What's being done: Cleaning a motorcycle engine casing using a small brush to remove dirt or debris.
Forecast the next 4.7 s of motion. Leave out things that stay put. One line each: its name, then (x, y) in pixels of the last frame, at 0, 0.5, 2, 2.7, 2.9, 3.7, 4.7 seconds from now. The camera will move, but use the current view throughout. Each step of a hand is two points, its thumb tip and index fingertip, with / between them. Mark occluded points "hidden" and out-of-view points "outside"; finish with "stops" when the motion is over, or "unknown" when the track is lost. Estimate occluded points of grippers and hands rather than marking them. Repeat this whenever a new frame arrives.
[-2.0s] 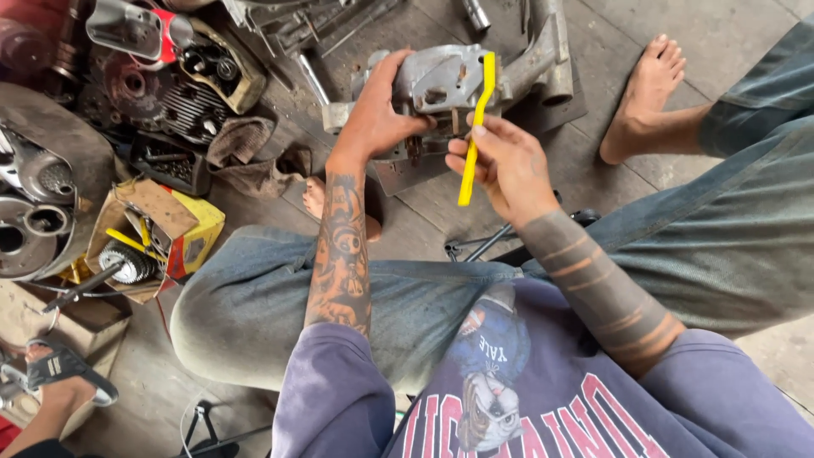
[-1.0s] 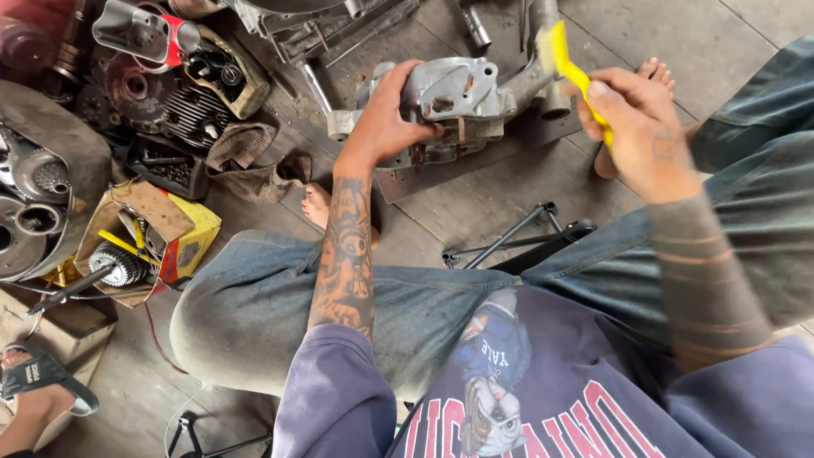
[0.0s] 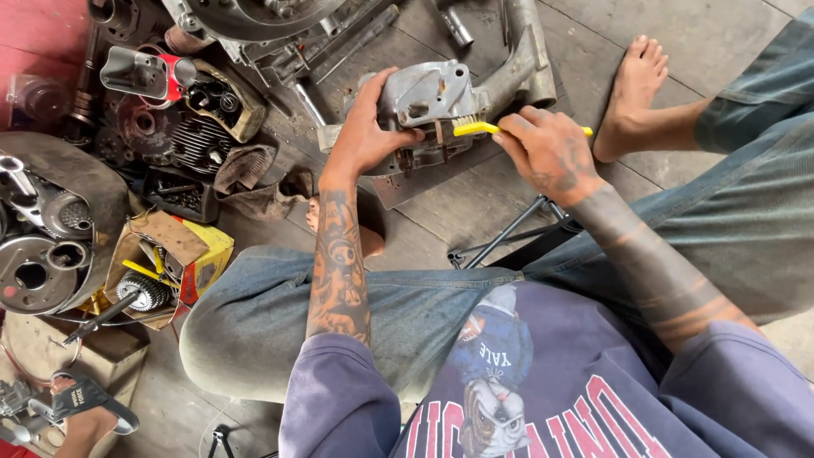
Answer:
small yellow brush: (521, 130) (525, 122) (506, 116) (520, 114) (506, 128) (520, 114) (514, 111)
right hand: (501, 132)/(506, 127) (507, 126)/(518, 125) (482, 119)/(488, 117) (493, 113)/(507, 119) (486, 123)/(497, 131) (492, 114)/(505, 121) (485, 115)/(493, 120)

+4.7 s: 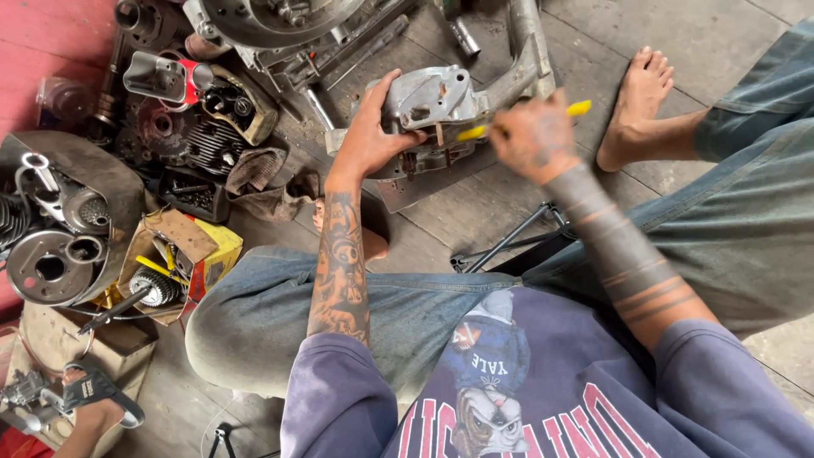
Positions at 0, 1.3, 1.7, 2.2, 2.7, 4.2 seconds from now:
small yellow brush: (523, 121) (576, 83) (574, 77) (528, 95) (573, 78) (528, 113)
left hand: (423, 145)/(401, 73) (422, 143)/(399, 69) (426, 139)/(390, 62) (423, 122)/(381, 57) (411, 115)/(372, 61) (417, 137)/(382, 64)
right hand: (493, 124)/(501, 130) (524, 87)/(538, 89) (525, 86)/(536, 88) (495, 104)/(509, 105) (522, 80)/(533, 82) (492, 119)/(508, 120)

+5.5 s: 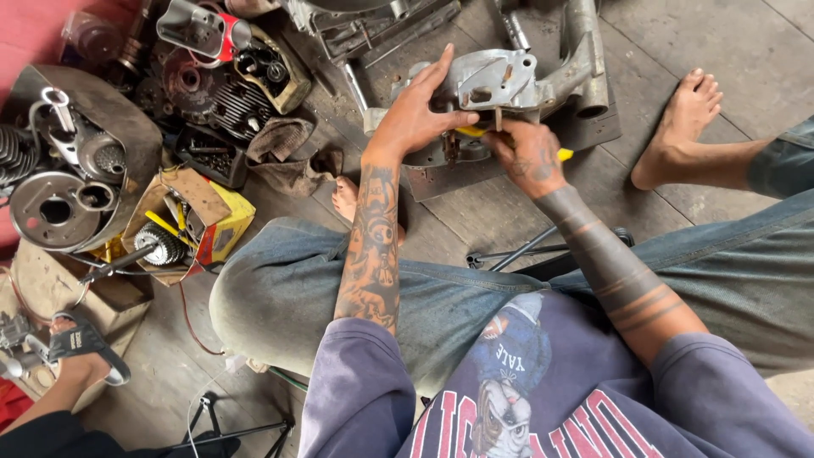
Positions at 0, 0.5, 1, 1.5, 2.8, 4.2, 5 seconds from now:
small yellow brush: (513, 141) (521, 142) (512, 148) (613, 143) (565, 172) (579, 133) (548, 136)
left hand: (474, 125)/(450, 46) (477, 126)/(453, 46) (477, 128)/(452, 48) (475, 126)/(451, 48) (478, 124)/(456, 64) (477, 126)/(449, 68) (477, 130)/(452, 72)
right hand: (492, 141)/(492, 133) (494, 140)/(499, 134) (491, 141)/(495, 137) (604, 136)/(605, 139) (580, 183)/(571, 170) (573, 140)/(571, 139) (556, 146)/(554, 147)

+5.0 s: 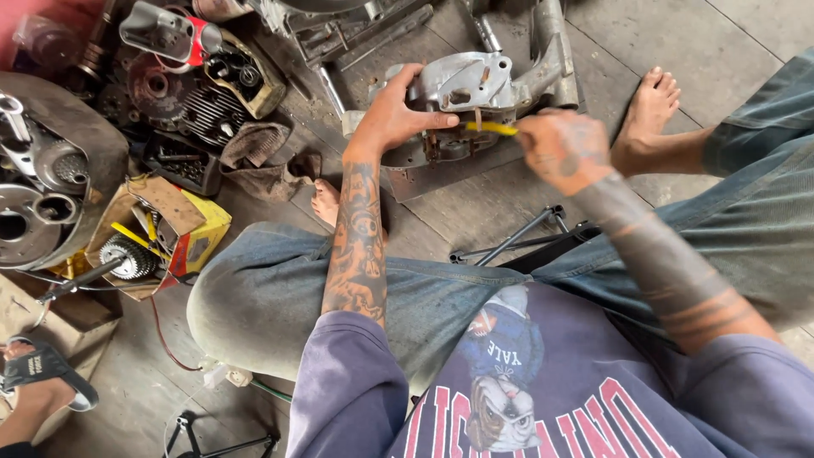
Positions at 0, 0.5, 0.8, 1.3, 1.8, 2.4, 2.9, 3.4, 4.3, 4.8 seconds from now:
small yellow brush: (521, 132) (530, 127) (508, 133) (528, 121) (541, 115) (494, 125) (492, 120) (498, 129) (496, 131) (490, 131)
right hand: (529, 142)/(527, 143) (531, 127)/(534, 132) (511, 128)/(515, 130) (535, 133)/(532, 119) (538, 135)/(524, 114) (511, 135)/(495, 119) (511, 135)/(483, 117) (512, 138)/(493, 123) (510, 145)/(489, 125) (512, 143)/(482, 124)

